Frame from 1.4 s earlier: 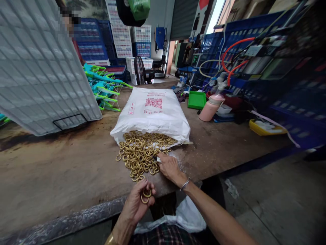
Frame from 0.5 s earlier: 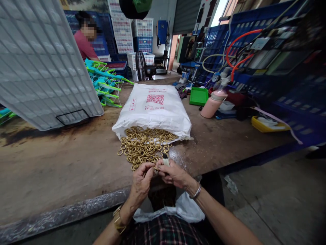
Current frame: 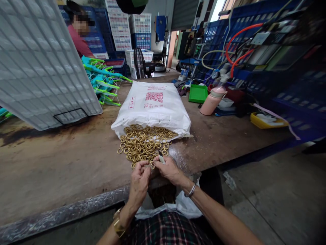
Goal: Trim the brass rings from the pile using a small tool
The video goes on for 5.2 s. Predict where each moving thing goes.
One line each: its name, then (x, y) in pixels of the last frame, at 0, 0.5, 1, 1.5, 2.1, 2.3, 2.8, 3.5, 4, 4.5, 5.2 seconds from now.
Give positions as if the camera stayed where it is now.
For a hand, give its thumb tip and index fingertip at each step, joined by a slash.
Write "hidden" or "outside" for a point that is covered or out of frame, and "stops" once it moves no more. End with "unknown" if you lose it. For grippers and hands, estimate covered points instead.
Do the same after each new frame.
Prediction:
small white-handled trimming knife: (161, 158) (161, 159) (159, 161) (155, 169) (166, 157) (168, 152) (167, 154) (159, 161) (158, 164) (157, 169) (153, 172)
handful of brass rings: hidden hidden hidden hidden (150, 191) (148, 185) (146, 183) hidden hidden hidden hidden
brass ring: (152, 165) (152, 166) (151, 167) (151, 170) (155, 172) hidden hidden hidden hidden hidden hidden
brass ring: hidden hidden hidden hidden hidden hidden (165, 147) (150, 169) (150, 169) (150, 169) (149, 173)
left hand: (151, 166)/(149, 165) (152, 167)/(153, 169) (152, 166)/(152, 174) (151, 165)/(151, 171) (155, 171)/(155, 180) (151, 168)/(153, 174) (150, 168)/(149, 173) (150, 169)/(151, 173) (150, 170)/(151, 176) (149, 170)/(149, 175) (149, 169)/(148, 175)
right hand: (154, 162)/(156, 165) (152, 163)/(152, 164) (151, 162)/(151, 166) (159, 173)/(154, 172) (167, 160)/(163, 157) (167, 153)/(165, 150) (164, 154)/(162, 155) (151, 164)/(153, 169) (150, 165)/(154, 172) (154, 169)/(152, 173) (156, 174)/(152, 173)

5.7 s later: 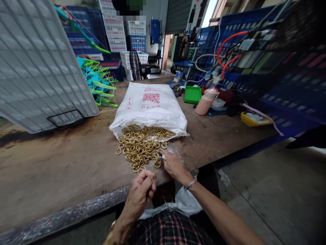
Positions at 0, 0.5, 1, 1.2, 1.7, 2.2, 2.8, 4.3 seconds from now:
small white-handled trimming knife: (162, 156) (162, 148) (159, 156) (153, 162) (159, 161) (164, 161) (158, 168) (168, 156)
handful of brass rings: (148, 193) (146, 185) (145, 178) hidden hidden hidden hidden hidden
brass ring: hidden hidden hidden hidden (153, 165) (156, 163) (157, 168) (156, 173)
left hand: (153, 173)/(152, 178) (150, 171)/(151, 170) (148, 164)/(147, 164) (148, 163)/(149, 165) (155, 165)/(154, 169) (156, 164)/(155, 171) (158, 164)/(155, 172) (156, 171)/(154, 178)
right hand: (166, 160)/(161, 157) (164, 152)/(163, 148) (160, 158)/(156, 154) (156, 167)/(150, 162) (153, 160)/(155, 165) (159, 161)/(158, 166) (163, 171)/(156, 170) (169, 161)/(165, 160)

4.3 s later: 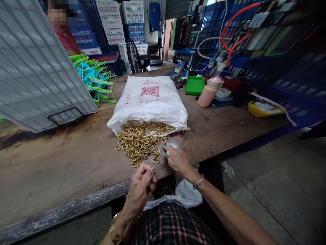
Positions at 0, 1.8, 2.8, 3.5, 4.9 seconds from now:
small white-handled trimming knife: (167, 152) hidden (156, 163) (160, 156) (156, 160)
brass ring: hidden (152, 162) (151, 163) (150, 161) (147, 168)
left hand: (151, 168)/(150, 175) (153, 163)/(154, 166) (150, 161)/(150, 167) (148, 161)/(148, 167) (147, 167)/(147, 171)

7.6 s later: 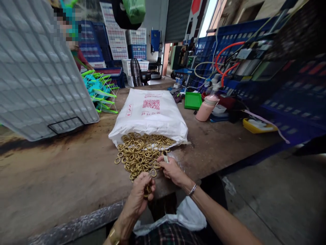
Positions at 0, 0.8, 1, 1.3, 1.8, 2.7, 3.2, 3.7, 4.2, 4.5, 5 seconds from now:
small white-handled trimming knife: (166, 158) (163, 169) (163, 169) (165, 171) (159, 179) (160, 162) (158, 158) (159, 167) (158, 170) (160, 168) (154, 178)
handful of brass rings: (148, 191) (152, 193) (153, 194) (152, 194) (152, 195) (150, 199) (148, 198) hidden hidden hidden hidden
brass ring: (158, 163) (156, 176) (157, 177) (157, 178) (156, 180) hidden hidden hidden hidden hidden hidden
brass ring: hidden hidden hidden hidden hidden hidden hidden (151, 172) (151, 177) (152, 175) (151, 179)
left hand: (153, 175)/(150, 178) (157, 177)/(157, 181) (158, 179)/(157, 182) (158, 178)/(156, 183) (155, 178)/(154, 185) (156, 181)/(155, 189) (154, 185)/(151, 185) (151, 174)/(151, 174) (153, 177)/(153, 179) (151, 177)/(151, 181) (150, 177)/(150, 183)
right hand: (159, 163)/(158, 161) (156, 172)/(160, 179) (156, 172)/(158, 179) (159, 172)/(160, 179) (161, 183)/(156, 183) (160, 164)/(158, 162) (159, 160)/(158, 158) (153, 170)/(154, 171) (151, 171)/(154, 176) (155, 169)/(155, 176) (158, 182)/(153, 180)

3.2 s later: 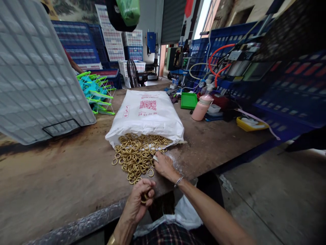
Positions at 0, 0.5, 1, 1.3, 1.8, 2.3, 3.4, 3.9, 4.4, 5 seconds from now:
small white-handled trimming knife: (155, 158) (156, 167) (154, 169) (157, 168) (151, 178) (150, 178) (154, 162) (158, 164) (163, 166) (159, 171)
handful of brass rings: (145, 197) hidden hidden hidden hidden hidden (142, 190) hidden hidden hidden
brass ring: hidden (148, 172) (148, 177) (149, 175) (148, 179) (147, 180) hidden hidden hidden hidden
left hand: (151, 184)/(148, 184) (147, 174)/(148, 173) (149, 176)/(150, 179) (148, 176)/(148, 181) (147, 176)/(147, 182) (147, 177)/(146, 183) (146, 179)/(147, 186) unknown
right hand: (156, 160)/(155, 158) (150, 169)/(151, 170) (148, 170)/(151, 176) (152, 169)/(152, 175) (155, 181)/(150, 180) (154, 180)/(150, 178) (156, 166)/(155, 160) unknown

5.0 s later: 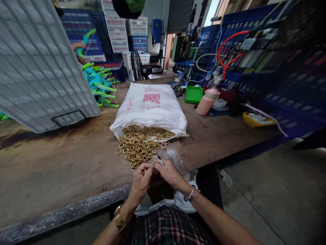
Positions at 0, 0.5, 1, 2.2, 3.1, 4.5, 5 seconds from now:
small white-handled trimming knife: (160, 161) (163, 163) (156, 170) (153, 163) (161, 172) (155, 178) (156, 179)
brass ring: hidden hidden hidden hidden (153, 173) (152, 179) (152, 181)
left hand: (154, 167)/(154, 172) (153, 168)/(152, 173) (153, 167)/(152, 175) (155, 190)/(154, 188) (153, 172)/(153, 178) (153, 177)/(151, 185) (152, 178)/(151, 187)
right hand: (154, 162)/(156, 170) (157, 163)/(156, 169) (159, 175)/(154, 172) (156, 167)/(150, 160) (155, 172)/(154, 175) (159, 181)/(154, 182) (159, 183)/(154, 181)

